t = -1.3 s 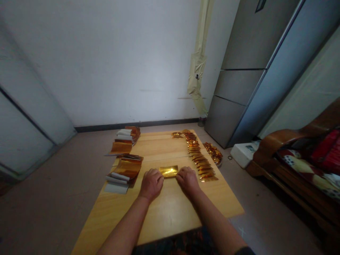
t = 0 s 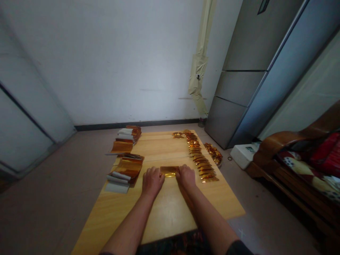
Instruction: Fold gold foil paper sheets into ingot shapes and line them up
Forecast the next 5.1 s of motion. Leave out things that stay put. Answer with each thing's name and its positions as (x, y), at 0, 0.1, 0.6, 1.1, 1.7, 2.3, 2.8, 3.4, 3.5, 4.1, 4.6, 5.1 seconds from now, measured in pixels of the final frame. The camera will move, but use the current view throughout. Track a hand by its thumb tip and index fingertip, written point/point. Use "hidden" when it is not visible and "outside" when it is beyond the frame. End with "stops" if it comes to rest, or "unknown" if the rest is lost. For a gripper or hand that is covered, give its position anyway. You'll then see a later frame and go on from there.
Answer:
left hand: (162, 174)/(160, 176) (162, 174)/(160, 175) (163, 174)/(160, 175) (161, 174)/(159, 176) (161, 174)/(160, 177) (161, 174)/(160, 176) (162, 174)/(160, 176) (162, 174)/(162, 175) (163, 174)/(163, 174) (165, 177)/(164, 180) (163, 179)/(163, 178) (163, 178)/(164, 166)
right hand: (179, 172)/(179, 172) (179, 172)/(179, 171) (176, 173)/(174, 172) (171, 172)/(173, 169) (181, 173)/(181, 171) (172, 175)/(169, 174) (168, 175)/(170, 172) (182, 176)/(180, 175) (182, 176)/(178, 174) (179, 177)/(177, 177) (180, 176)/(179, 173) (181, 176)/(178, 175)

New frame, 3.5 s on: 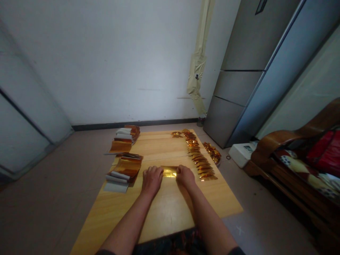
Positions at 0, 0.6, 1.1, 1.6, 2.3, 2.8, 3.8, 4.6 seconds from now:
gold foil paper sheet: (169, 171) (169, 172) (170, 173) (169, 173) (169, 174) (169, 176) (170, 179) (169, 180)
left hand: (162, 173)/(162, 172) (164, 176)/(163, 179) (162, 177)/(162, 177) (162, 177)/(163, 165) (162, 178)/(164, 175) (161, 180)/(162, 179) (166, 180)/(165, 183) (165, 182)/(165, 185)
right hand: (181, 175)/(177, 173) (178, 176)/(176, 176) (179, 175)/(178, 171) (180, 174)/(177, 174) (178, 177)/(176, 175) (181, 179)/(177, 180) (177, 177)/(177, 176) (174, 180)/(171, 178)

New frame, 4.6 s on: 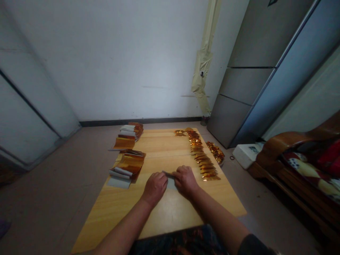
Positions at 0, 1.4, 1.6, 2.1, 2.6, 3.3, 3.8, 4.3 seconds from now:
left hand: (167, 180)/(167, 183) (167, 181)/(170, 181) (169, 183)/(172, 183) (170, 184)/(171, 183) (170, 184)/(171, 184) (168, 187)/(171, 184) (171, 188)/(175, 183) (171, 188)/(174, 185)
right hand: (175, 178)/(172, 176) (176, 186)/(177, 185) (176, 185)/(177, 186) (177, 184)/(176, 183) (178, 186)/(175, 183) (176, 178)/(177, 180) (176, 179)/(177, 180) (182, 180)/(177, 178)

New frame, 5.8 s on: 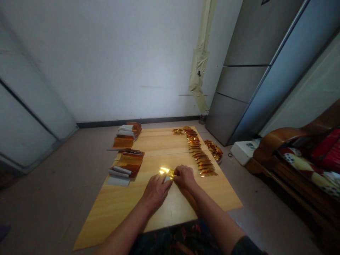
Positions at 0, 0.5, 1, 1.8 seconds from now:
left hand: (169, 185)/(172, 182) (167, 184)/(168, 184) (163, 177)/(165, 178) (165, 181)/(166, 180)
right hand: (176, 177)/(175, 175) (177, 177)/(175, 178) (171, 185)/(170, 186) (173, 182)/(170, 183)

